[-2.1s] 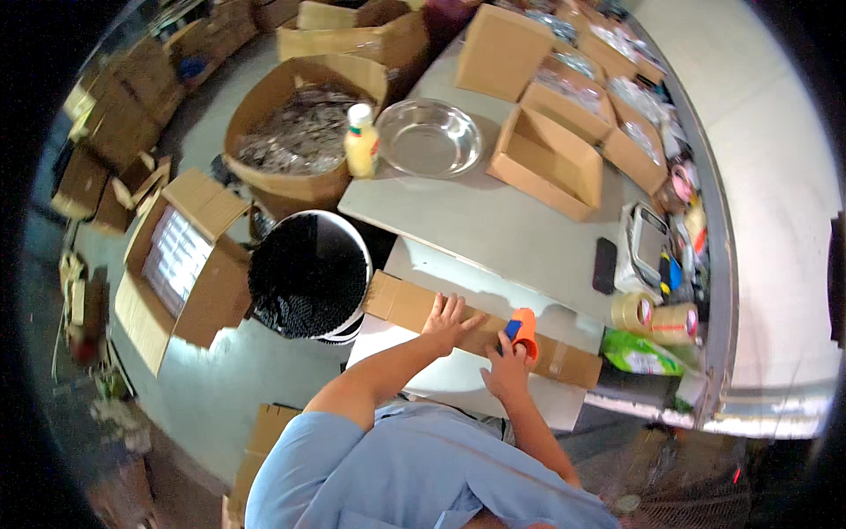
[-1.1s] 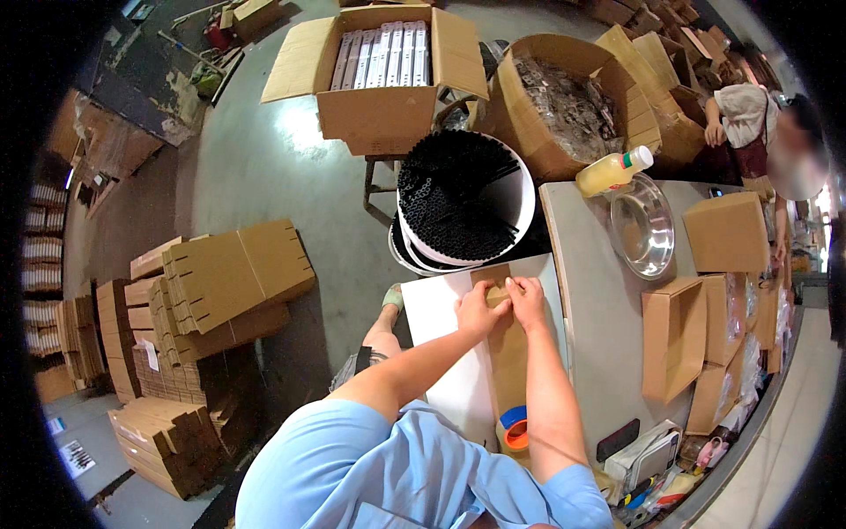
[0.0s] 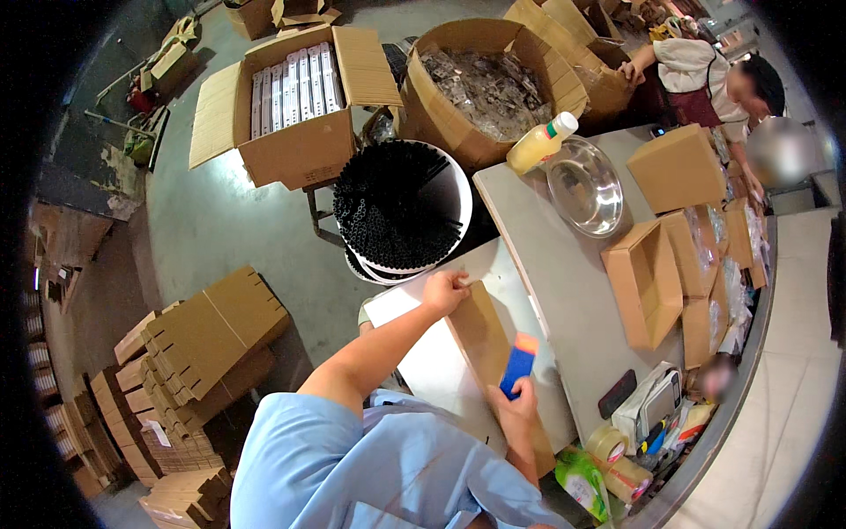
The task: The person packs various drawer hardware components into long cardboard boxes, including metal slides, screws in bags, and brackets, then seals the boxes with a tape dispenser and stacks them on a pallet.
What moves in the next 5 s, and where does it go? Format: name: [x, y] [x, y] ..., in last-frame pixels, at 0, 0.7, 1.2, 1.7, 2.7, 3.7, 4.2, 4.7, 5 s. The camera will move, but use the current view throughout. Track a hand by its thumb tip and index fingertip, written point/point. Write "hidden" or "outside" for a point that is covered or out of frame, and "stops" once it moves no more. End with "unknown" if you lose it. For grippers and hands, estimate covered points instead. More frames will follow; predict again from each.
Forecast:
long narrow cardboard box: [492, 364] [492, 373] [494, 371] [500, 381] [428, 383] [441, 393] [436, 387] [433, 396] [436, 400]
orange and blue tape dispenser: [518, 366] [482, 316] [484, 336] [493, 341] [488, 436] [488, 436] [476, 424] [526, 460] [509, 442]
left hand: [466, 290]/[464, 282] [467, 274]/[468, 287] [462, 279]/[451, 285] [471, 298]/[461, 285] [394, 364]/[416, 345] [479, 423]/[489, 404] [481, 424]/[480, 417] [492, 419]/[492, 414] [481, 430]/[485, 426]
right hand: [492, 390]/[510, 390] [481, 344]/[497, 318] [490, 356]/[498, 327] [495, 366]/[498, 335] [484, 457]/[500, 468] [471, 419]/[471, 421] [451, 418]/[462, 403] [518, 461]/[523, 460] [501, 439]/[508, 441]

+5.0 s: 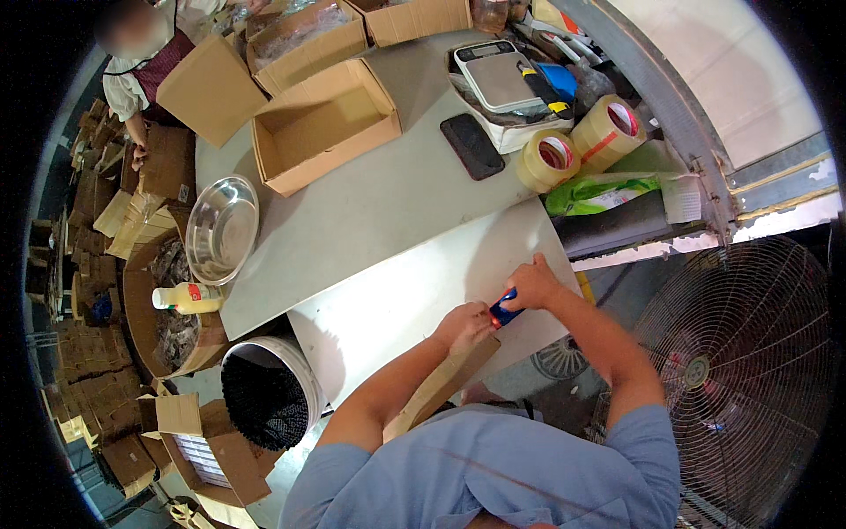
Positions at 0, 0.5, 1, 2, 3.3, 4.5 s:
long narrow cardboard box: [439, 385] [411, 384] [409, 393] [448, 461] outside outside
orange and blue tape dispenser: [506, 307] [522, 269] [554, 293] stops
left hand: [489, 333]/[487, 325] [505, 354]/[490, 334] [349, 430]/[322, 433] [359, 415]/[363, 408] outside/[583, 522] [514, 468]/[525, 458]
right hand: [507, 308]/[517, 292] [524, 275]/[536, 270] [510, 318]/[516, 300] [540, 440]/[525, 437] outside outside

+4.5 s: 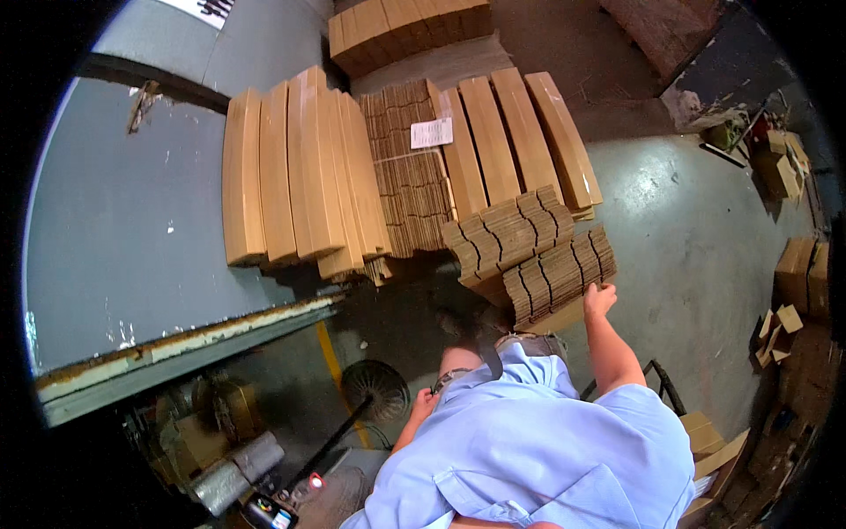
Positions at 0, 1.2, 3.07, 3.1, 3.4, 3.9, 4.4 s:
stack of flat cardboard blanks: [562, 288] [568, 326] [503, 494] [499, 504] outside outside outside
left hand: [438, 395]/[427, 387] [553, 463]/[546, 461] outside/[488, 521] outside outside unknown
right hand: [587, 287]/[597, 283] [583, 354]/[564, 325] [538, 428]/[527, 428] [532, 443]/[521, 440] outside outside outside/[537, 524]

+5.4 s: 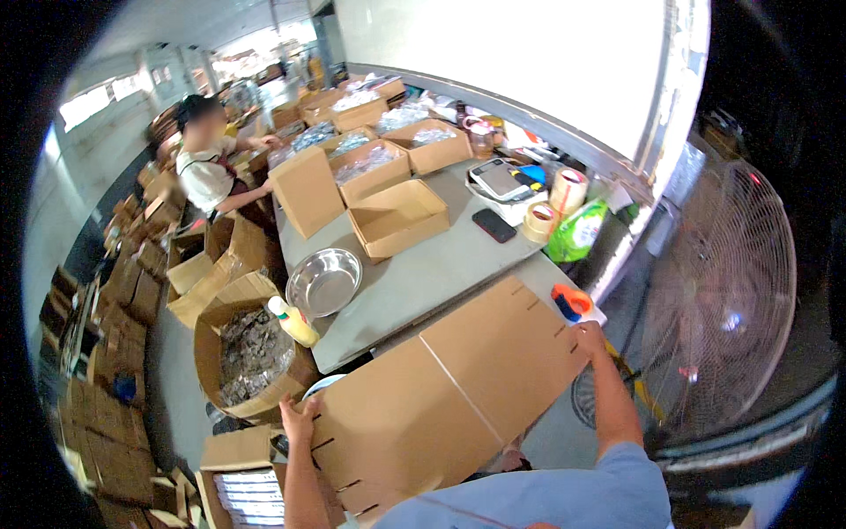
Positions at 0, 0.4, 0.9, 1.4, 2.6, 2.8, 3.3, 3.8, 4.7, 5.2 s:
orange and blue tape dispenser: [571, 303] [571, 303] [571, 303] [606, 262] [488, 250] stops
stack of flat cardboard blanks: [452, 394] [446, 399] [500, 353] [510, 334] [488, 343] stops
yellow and black utility knife: [524, 179] [524, 179] [524, 179] [524, 179] [531, 174] [536, 179] [506, 280] [525, 295] [525, 312] [535, 284]
thin white plastic strap: [461, 389] [449, 399] [514, 341] [533, 320] [500, 334] [500, 334] [500, 334] [506, 336] [501, 330] [516, 328]
left hand: [316, 398]/[291, 391] [300, 425]/[311, 432] [382, 374]/[369, 385] [415, 355]/[391, 361] [500, 326]/[483, 318] [500, 328]/[481, 319] [493, 326]/[475, 319] [510, 319]/[500, 330] [505, 333]/[506, 339] [522, 336]/[518, 335]
right hand: [578, 332]/[580, 332] [558, 325]/[569, 326] [594, 280]/[596, 285] [598, 273]/[607, 262] [529, 192]/[531, 186] [542, 193]/[540, 178] [519, 295]/[518, 296] [528, 300]/[524, 297] [538, 319]/[524, 309] [535, 282]/[532, 286]

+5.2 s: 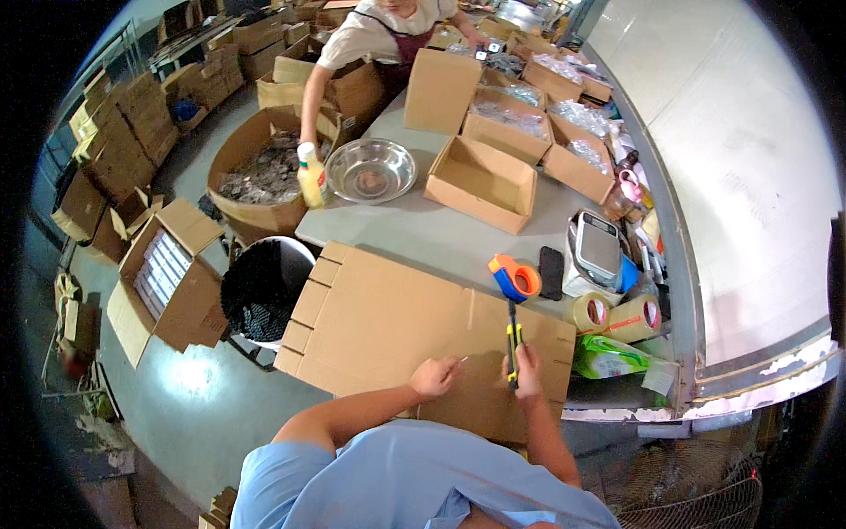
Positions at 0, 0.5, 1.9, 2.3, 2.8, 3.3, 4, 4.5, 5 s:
flat slotted cardboard blank: hidden hidden hidden hidden hidden hidden [426, 342] [430, 363] [421, 352]
yellow and black utility knife: [513, 346] [612, 259] hidden hidden hidden [606, 263] stops
thin white plastic strap: [459, 361] [464, 369] [298, 473] outside [204, 521] hidden hidden hidden hidden
left hand: [458, 371]/[457, 367] [457, 377]/[457, 369] [265, 515]/[267, 515] [231, 523]/[232, 523] outside [229, 436]/[216, 422] [390, 312]/[411, 266] [393, 328]/[392, 302] [407, 304]/[404, 269]
right hand: [520, 344]/[515, 344] [596, 271]/[617, 258] [484, 316]/[485, 304] [408, 328]/[412, 317] [411, 347]/[416, 335] [391, 366]/[399, 353] [487, 342]/[501, 301] [489, 358]/[505, 349] [497, 339]/[523, 303]

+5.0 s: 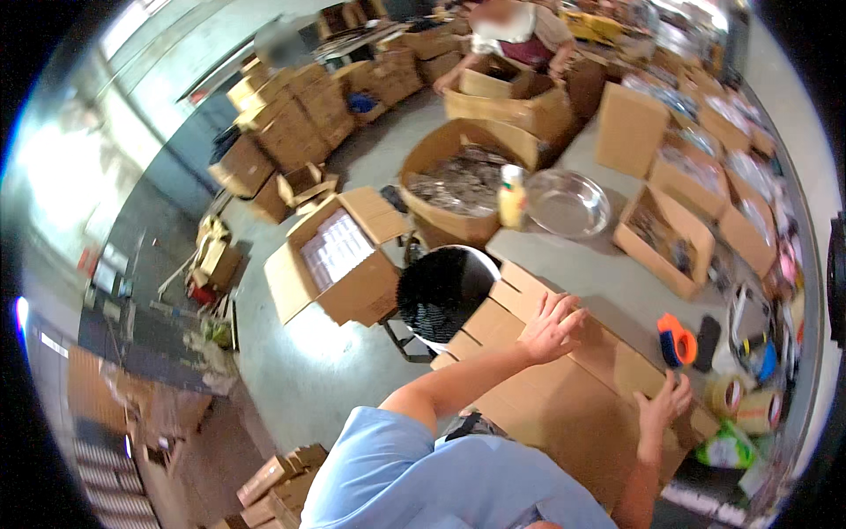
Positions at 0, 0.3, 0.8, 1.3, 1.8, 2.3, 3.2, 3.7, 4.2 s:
flat slotted cardboard blank: [571, 390] [568, 371] [583, 381] stops
white metal drawer slides: hidden hidden [342, 247] [330, 259] [334, 256] [322, 255] [582, 362] [568, 366] [559, 376]
long black rods: hidden hidden hidden [485, 274] [476, 270] [461, 255] [603, 386] [582, 380] [574, 388]
left hand: [576, 343]/[583, 310] [382, 264]/[373, 261] [361, 256]/[360, 263] [333, 271]/[341, 273] [336, 268]/[343, 269] [329, 266]/[336, 269] [534, 351]/[554, 336] [535, 361]/[544, 338] [527, 370]/[538, 348]
right hand: [641, 395]/[675, 367] [616, 401]/[641, 380] [528, 349]/[538, 331] [480, 269]/[484, 273] [468, 270]/[469, 271] [454, 251]/[461, 252] [653, 412]/[650, 422] [685, 292]/[695, 283] [699, 276]/[703, 279]

